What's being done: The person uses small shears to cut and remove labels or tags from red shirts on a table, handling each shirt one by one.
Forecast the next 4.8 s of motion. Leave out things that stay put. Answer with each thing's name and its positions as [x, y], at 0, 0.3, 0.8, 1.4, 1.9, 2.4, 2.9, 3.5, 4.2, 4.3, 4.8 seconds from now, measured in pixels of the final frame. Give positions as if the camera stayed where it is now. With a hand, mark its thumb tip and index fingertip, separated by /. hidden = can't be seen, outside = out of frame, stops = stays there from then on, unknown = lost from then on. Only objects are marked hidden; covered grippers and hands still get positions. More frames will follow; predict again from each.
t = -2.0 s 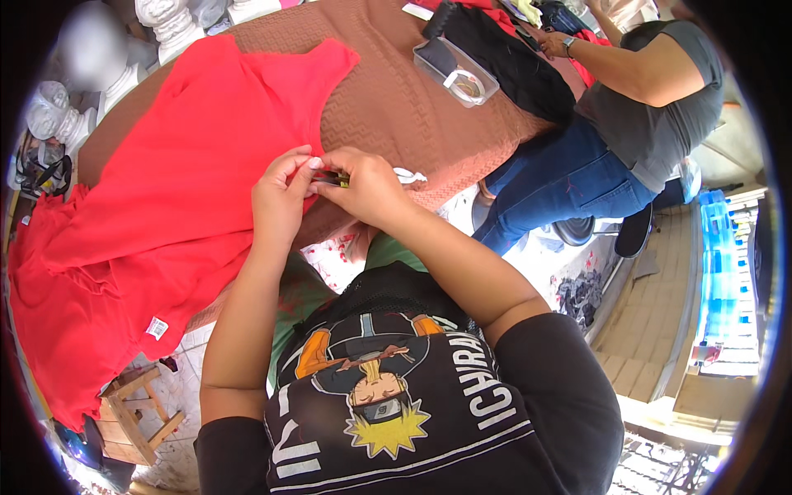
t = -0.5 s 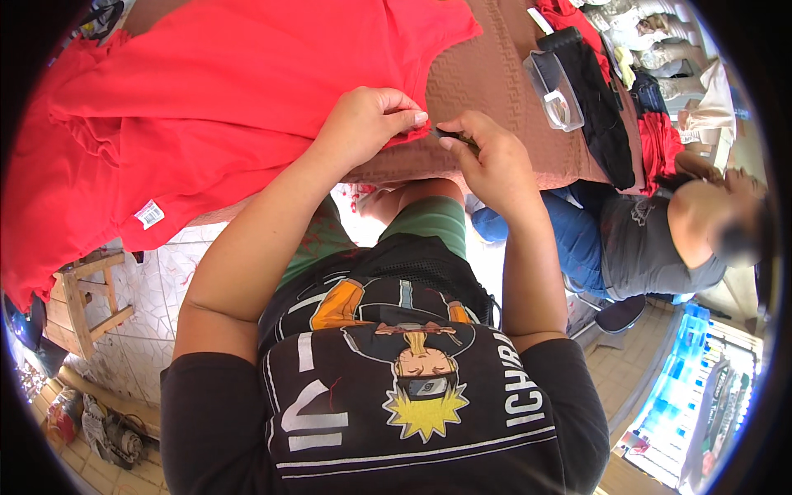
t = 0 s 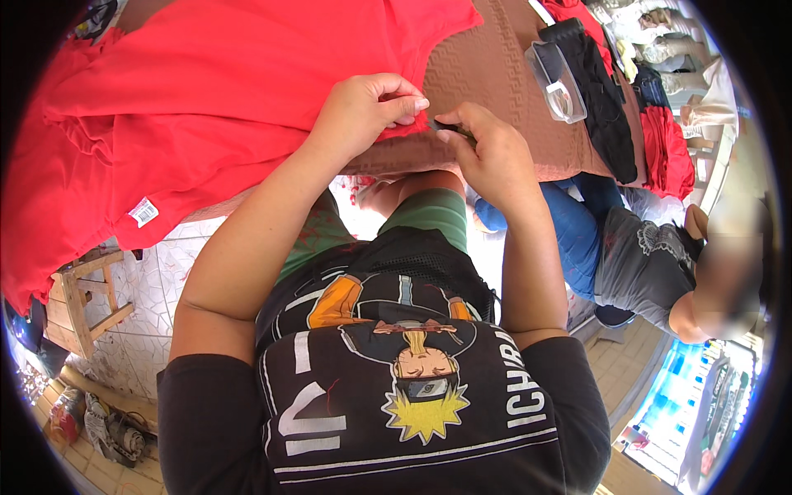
red sleeveless shirt with logo patch: [254, 80] [250, 80] [248, 77] [248, 76] [249, 77] [247, 73] [252, 66] [254, 65] [242, 69] stops
small yellow-handled thread shears: [455, 130] [454, 126] [454, 119] [460, 129] [476, 120] [617, 107] [518, 115] [454, 109] [474, 98] [467, 103] [475, 111]
left hand: [422, 102]/[420, 103] [417, 95]/[417, 95] [419, 107]/[416, 103] [414, 100]/[413, 103] [444, 132]/[427, 142] [399, 109]/[411, 101] [390, 103]/[383, 96] [397, 96]/[409, 91] [399, 157]/[408, 135] [405, 140]/[406, 106] [400, 123]/[402, 92]
right hand: [445, 134]/[447, 124] [435, 126]/[442, 111] [428, 114]/[438, 112] [441, 130]/[453, 115] [467, 122]/[475, 113] [606, 108]/[604, 97] [505, 119]/[508, 104] [431, 114]/[436, 125] [450, 81]/[442, 89] [442, 85]/[435, 95] [437, 99]/[433, 82]

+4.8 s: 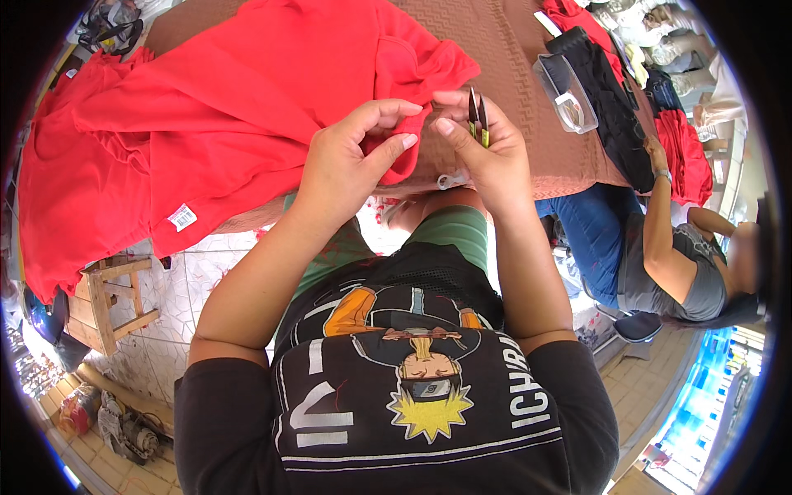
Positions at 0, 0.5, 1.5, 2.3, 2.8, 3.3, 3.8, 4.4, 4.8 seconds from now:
red sleeveless shirt with logo patch: [266, 99] [264, 99] [274, 90] [400, 51] outside [417, 73] [417, 73] [417, 73] [379, 61]
small yellow-handled thread shears: [479, 126] [484, 129] [475, 143] [671, 85] [667, 78] [580, 133] [560, 148] [549, 138] [450, 106]
left hand: [410, 140]/[411, 112] [407, 138]/[410, 113] [413, 159]/[412, 149] [361, 18]/[328, 8] unknown
right hand: [443, 117]/[439, 101] [449, 129]/[439, 117] [446, 137]/[452, 135] [680, 54]/[670, 57] [680, 52]/[661, 43] [560, 135]/[551, 126] [536, 137]/[530, 121] [523, 126]/[510, 109] [435, 104]/[434, 88]

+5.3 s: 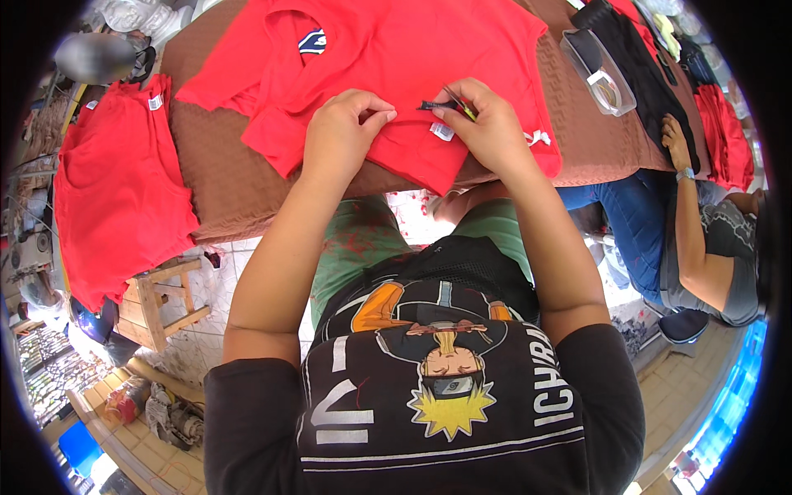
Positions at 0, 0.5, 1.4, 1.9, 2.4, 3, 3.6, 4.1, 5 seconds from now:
small yellow-handled thread shears: [463, 106] [470, 139] [440, 130] [490, 114] [473, 141] [473, 137] [477, 137] [504, 126] [519, 117]
left hand: [389, 118]/[385, 108] [393, 126]/[395, 118] [391, 122]/[396, 118] [364, 160]/[371, 185] [395, 231]/[397, 225] [421, 192]/[425, 178] [402, 211]/[407, 210] [275, 123]/[264, 106] [443, 133]/[447, 118]
right hand: [439, 114]/[442, 100] [455, 144]/[454, 127] [431, 135]/[429, 122] [468, 121]/[468, 98] [458, 149]/[456, 128] [457, 142]/[454, 125] [465, 144]/[461, 123] [479, 127]/[490, 109] [500, 118]/[496, 99]

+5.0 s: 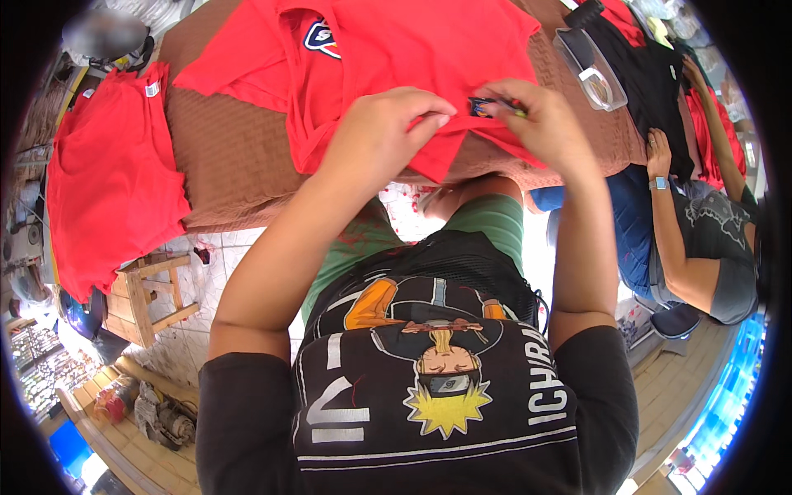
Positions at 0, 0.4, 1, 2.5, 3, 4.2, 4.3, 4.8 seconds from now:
red sleeveless shirt with logo patch: [396, 62] [404, 61] [404, 61] [413, 43] [383, 67] [386, 71] stops
small yellow-handled thread shears: [510, 106] [497, 124] [497, 125] [505, 118] [490, 118] [504, 120] [505, 120] [447, 272]
left hand: [436, 119]/[439, 106] [449, 125]/[453, 115] [447, 126]/[446, 119] [418, 157]/[417, 158] [267, 167]/[245, 70] [377, 152]/[367, 100] [378, 150]/[372, 101] [392, 145]/[393, 141]
right hand: [491, 107]/[487, 89] [478, 128]/[480, 116] [477, 130]/[480, 116] [483, 120]/[487, 106] [468, 126]/[470, 102] [457, 118]/[463, 118] [458, 120]/[464, 120] [430, 286]/[426, 261]

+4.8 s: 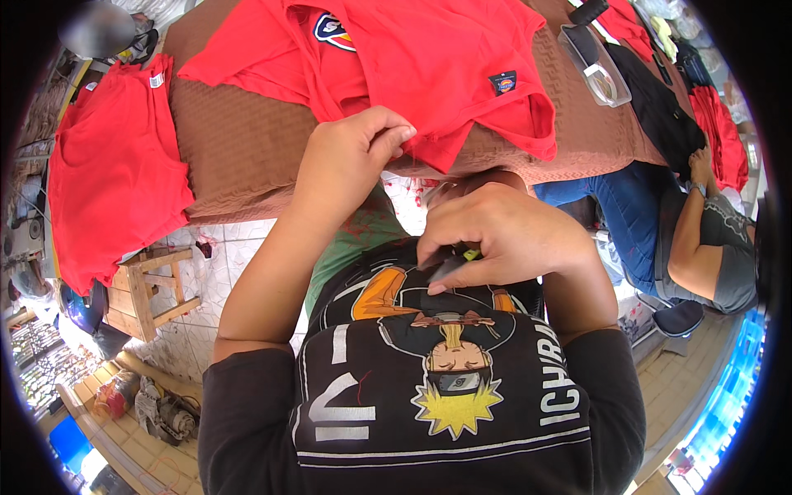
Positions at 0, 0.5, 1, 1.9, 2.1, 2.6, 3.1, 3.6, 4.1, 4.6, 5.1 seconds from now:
small yellow-handled thread shears: [458, 261] [457, 148] [455, 144] [450, 141] [446, 136] [444, 143] [439, 142] [437, 135] [429, 140] [485, 92] [507, 101]
left hand: [403, 134]/[403, 131] [393, 117]/[400, 123] [390, 154]/[387, 158] [396, 144]/[394, 137] [396, 142]/[395, 140] [394, 138]/[396, 137] [388, 136]/[391, 132] [382, 133]/[383, 133] [385, 137]/[385, 134] [361, 188]/[348, 184] [388, 184]/[398, 151]
right hand: [441, 276]/[436, 250] [439, 154]/[441, 146] [434, 150]/[443, 140] [428, 152]/[432, 134] [433, 154]/[435, 129] [435, 154]/[434, 140] [432, 151]/[425, 137] [431, 145]/[421, 127] [422, 155]/[418, 137] [462, 100]/[463, 76] [481, 104]/[483, 83]

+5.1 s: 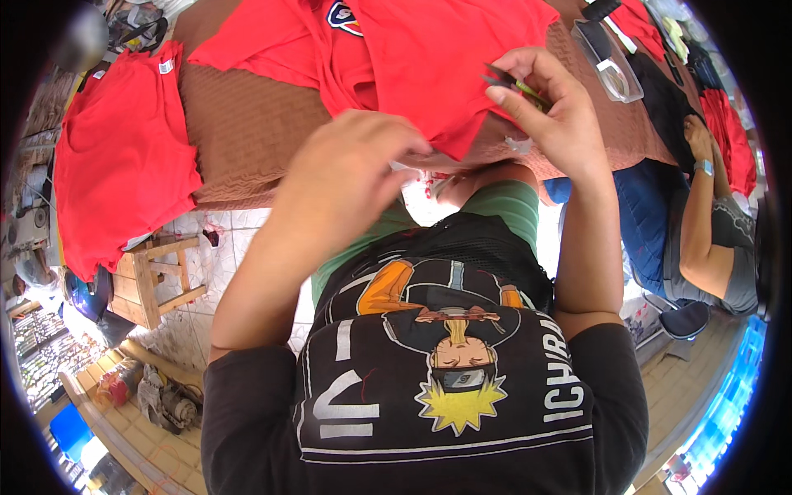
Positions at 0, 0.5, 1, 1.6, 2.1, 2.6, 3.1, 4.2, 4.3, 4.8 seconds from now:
small yellow-handled thread shears: [519, 88] [480, 116] [477, 104] [481, 107] [488, 108] [486, 113] [481, 105] [502, 107] [492, 109] [492, 111]
left hand: [399, 168]/[409, 135] [402, 114]/[408, 99] [426, 108]/[421, 85] [405, 105]/[408, 104] [422, 118]/[421, 90] [415, 126]/[416, 115] [426, 107]/[427, 109] [422, 100]/[423, 100] [425, 102]/[423, 100] [439, 113]/[435, 105]
right hand: [492, 91]/[495, 70] [454, 113]/[448, 99] [448, 104]/[446, 102] [453, 107]/[453, 100] [457, 105]/[455, 94] [458, 112]/[455, 100] [452, 106]/[443, 92] [461, 115]/[462, 102] [456, 112]/[455, 100] [460, 114]/[460, 110]

